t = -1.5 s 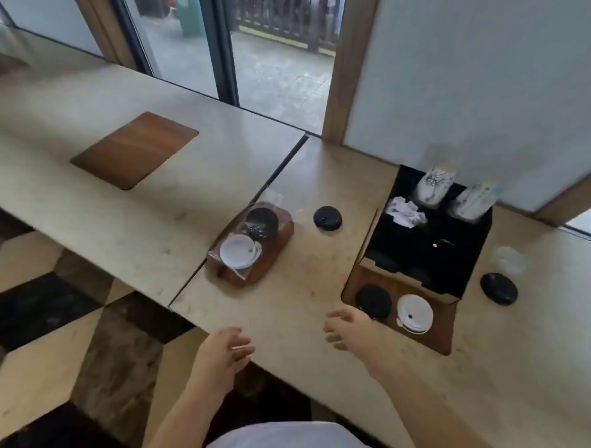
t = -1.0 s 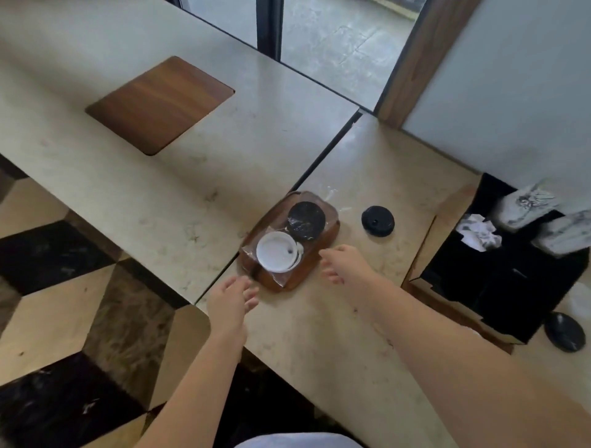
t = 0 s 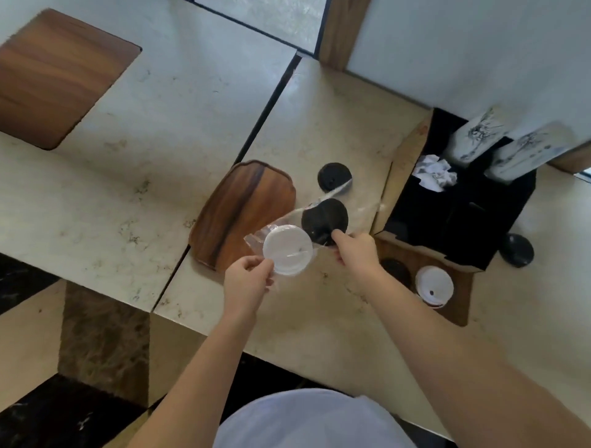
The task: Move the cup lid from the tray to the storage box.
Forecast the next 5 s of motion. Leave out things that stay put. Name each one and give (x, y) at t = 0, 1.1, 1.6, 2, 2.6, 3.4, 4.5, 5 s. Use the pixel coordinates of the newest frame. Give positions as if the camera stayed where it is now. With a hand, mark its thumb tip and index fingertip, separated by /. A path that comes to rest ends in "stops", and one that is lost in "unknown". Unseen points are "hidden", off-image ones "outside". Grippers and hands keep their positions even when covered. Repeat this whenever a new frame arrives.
clear plastic bag: (309, 231) (399, 348) (405, 344) (406, 344) (413, 348) (409, 348) (401, 338) (416, 339)
black cup lid: (325, 222) (412, 354) (419, 360) (416, 352) (421, 354) (409, 351) (440, 351) (511, 325)
white cup lid: (287, 249) (363, 337) (372, 331) (370, 336) (376, 334) (371, 336) (365, 329) (367, 326)
left hand: (269, 262)/(269, 263) (345, 324)/(337, 313) (395, 367)/(405, 347) (409, 372)/(415, 345) (412, 371)/(416, 345) (367, 353)/(382, 303) (361, 354)/(371, 301) (364, 350)/(373, 299)
right hand: (333, 234)/(333, 248) (425, 372)/(420, 382) (463, 367)/(463, 354) (459, 359)/(473, 351) (469, 368)/(476, 368) (432, 362)/(425, 347) (460, 359)/(453, 358) (518, 317)/(508, 314)

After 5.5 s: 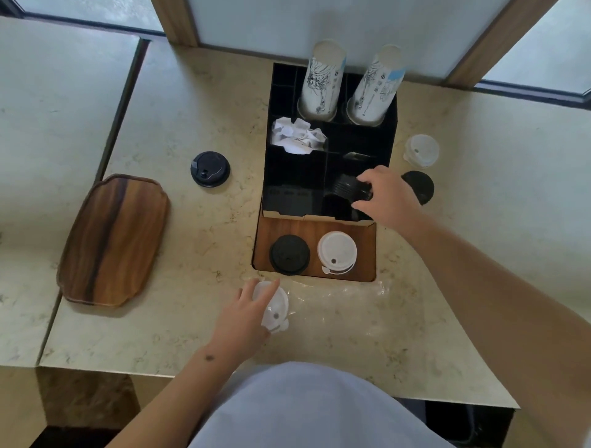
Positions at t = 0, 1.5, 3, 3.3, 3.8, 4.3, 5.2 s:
clear plastic bag: (321, 307) (318, 310) (318, 331) (295, 312) (296, 296) (284, 303) (292, 306)
white cup lid: (272, 306) (271, 301) (310, 324) (335, 310) (351, 214) (293, 182) (293, 190)
left hand: (270, 328)/(274, 277) (273, 307)/(243, 270) (263, 315)/(261, 318) (232, 302)/(233, 309) (230, 295)/(229, 300) stops
right hand: (353, 204)/(358, 181) (357, 308)/(348, 304) (327, 338)/(322, 335) (352, 321)/(350, 320) (360, 218)/(366, 215) (285, 196)/(302, 182) (296, 205)/(294, 197)

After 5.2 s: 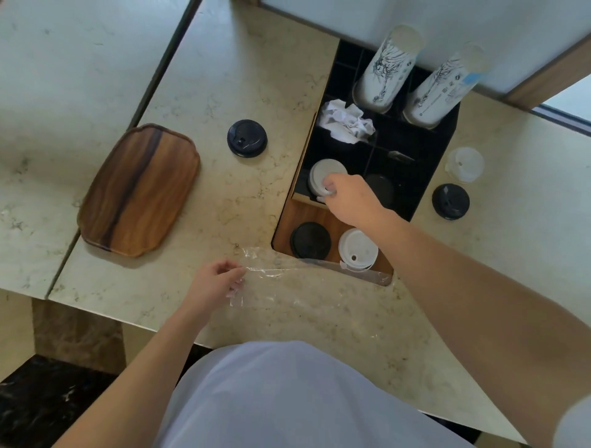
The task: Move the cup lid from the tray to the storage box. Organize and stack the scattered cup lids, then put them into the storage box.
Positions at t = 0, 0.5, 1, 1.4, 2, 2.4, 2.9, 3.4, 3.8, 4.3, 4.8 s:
clear plastic bag: (305, 294) (315, 293) (315, 284) (248, 247) (214, 235) (212, 226) stops
black cup lid: (310, 241) (310, 241) (310, 241) (310, 241) (310, 241) (310, 241) (315, 251) (316, 264) (329, 262) (366, 235) (344, 246)
left hand: (244, 271)/(243, 275) (251, 280)/(249, 283) (246, 283)/(245, 284) (202, 297)/(190, 292) (138, 285)/(151, 284) (142, 274)/(131, 288) (294, 246)/(287, 234) (320, 263)/(296, 252) (344, 247)/(337, 245) (384, 207)/(392, 220) (355, 214)/(371, 229)
right hand: (330, 194)/(329, 185) (384, 296)/(398, 289) (371, 307)/(370, 312) (314, 221)/(314, 223) (257, 193)/(261, 190) (295, 239)/(301, 237) (329, 258)/(339, 242) (327, 279)/(336, 257) (351, 285)/(350, 266) (425, 235)/(424, 223) (430, 215)/(454, 190)

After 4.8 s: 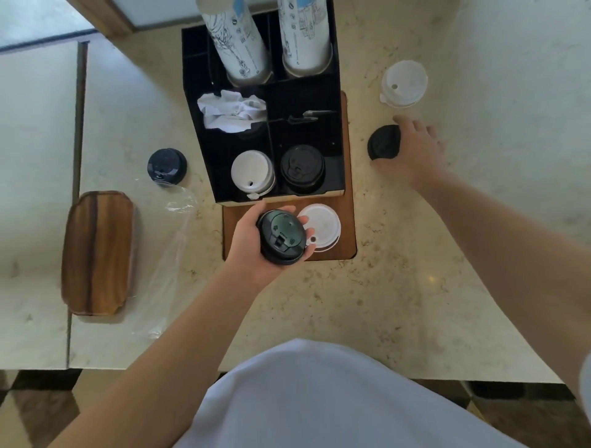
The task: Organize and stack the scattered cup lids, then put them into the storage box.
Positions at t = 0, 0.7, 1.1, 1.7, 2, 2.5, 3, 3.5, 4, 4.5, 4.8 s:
black cup lid: (282, 236) (278, 289) (267, 295) (259, 293) (253, 282) (252, 287) (218, 278) (167, 253) (185, 248) (201, 249) hidden
black cup lid: (388, 143) (295, 291) (284, 294) (277, 292) (250, 301) (251, 294) (206, 279) (147, 249) (169, 241) (187, 244) hidden
black cup lid: (167, 166) (167, 166) (167, 166) (167, 166) (167, 166) (167, 166) (167, 166) (167, 166) (168, 169) (153, 210) (207, 267)
left hand: (267, 204)/(294, 211) (277, 263)/(302, 267) (261, 269)/(289, 276) (245, 273)/(275, 282) (230, 261)/(266, 265) (224, 257)/(272, 261) (188, 260)/(217, 256) (121, 232)/(147, 224) (148, 229)/(163, 214) (163, 222)/(182, 209) (197, 242)/(223, 238)
right hand: (374, 162)/(395, 121) (281, 328)/(298, 257) (271, 333)/(282, 266) (252, 328)/(277, 268) (229, 339)/(249, 269) (232, 338)/(238, 277) (188, 317)/(187, 258) (165, 166)/(166, 150) (180, 174)/(149, 162) (152, 239)/(141, 192) (200, 300)/(175, 241)

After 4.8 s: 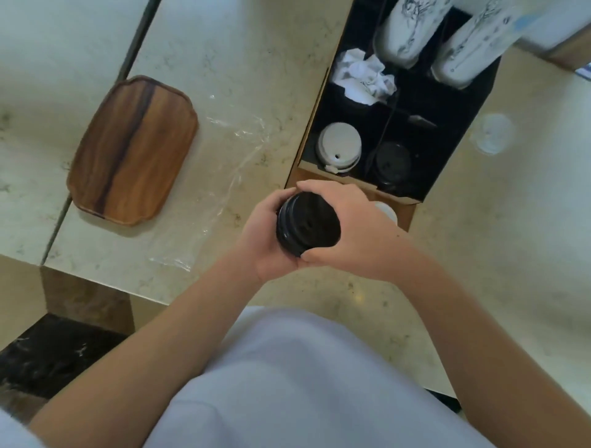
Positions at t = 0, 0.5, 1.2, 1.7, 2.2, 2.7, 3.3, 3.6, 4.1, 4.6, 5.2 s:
black cup lid: (309, 224) (322, 277) (412, 249) (395, 190) (396, 163) (393, 158) (394, 160) (401, 159) stops
white cup lid: (383, 214) (383, 214) (383, 214) (383, 214) (383, 214) (383, 214) (383, 214) (383, 214) (378, 216) (403, 221) (406, 199)
left hand: (301, 194)/(325, 201) (326, 240)/(345, 249) (421, 239)/(424, 232) (392, 153)/(391, 155) (344, 119)/(354, 43) (325, 108)/(355, 48) (341, 102)/(361, 41) (355, 180)/(353, 158) (349, 223)/(350, 223) (362, 193)/(370, 203) (409, 161)/(428, 176)
right hand: (304, 255)/(299, 185) (319, 313)/(316, 242) (393, 278)/(412, 216) (376, 209)/(401, 162) (385, 183)/(422, 142) (377, 178)/(407, 137) (379, 183)/(409, 133) (386, 216)/(410, 188) (352, 234)/(401, 202) (383, 239)/(426, 202) (491, 176)/(503, 168)

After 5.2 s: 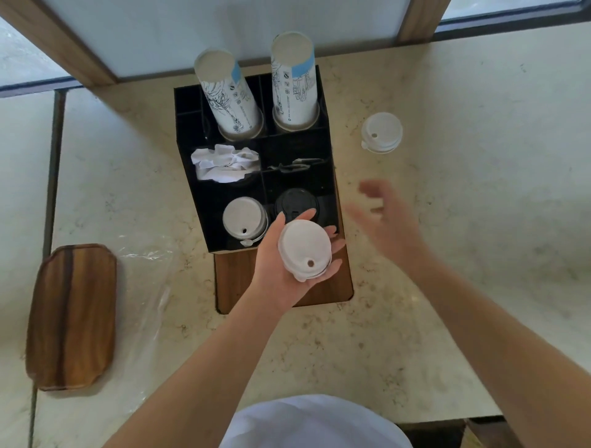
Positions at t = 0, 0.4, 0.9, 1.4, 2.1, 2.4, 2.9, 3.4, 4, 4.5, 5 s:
white cup lid: (305, 248) (295, 248) (271, 250) (264, 272) (245, 311) (245, 291) (236, 220) hidden hidden hidden hidden
translucent white cup lid: (382, 132) (381, 130) (354, 142) (259, 283) (238, 320) (237, 299) (226, 218) (233, 217) (236, 220) stops
left hand: (286, 216)/(316, 216) (273, 215)/(304, 215) (244, 220)/(275, 220) (238, 251)/(276, 243) (204, 283)/(265, 279) (208, 264)/(257, 259) (187, 231)/(208, 223) (205, 237)/(205, 226) (205, 238)/(204, 227) (192, 307)/(189, 303) (104, 414)/(120, 411)
right hand: (359, 197)/(374, 178) (366, 143)/(398, 111) (330, 154)/(361, 134) (246, 318)/(247, 245) (223, 376)/(213, 288) (229, 333)/(204, 273) (220, 246)/(217, 198) (236, 234)/(232, 194) (241, 241)/(232, 198) (228, 268)/(226, 241) (131, 390)/(160, 382)

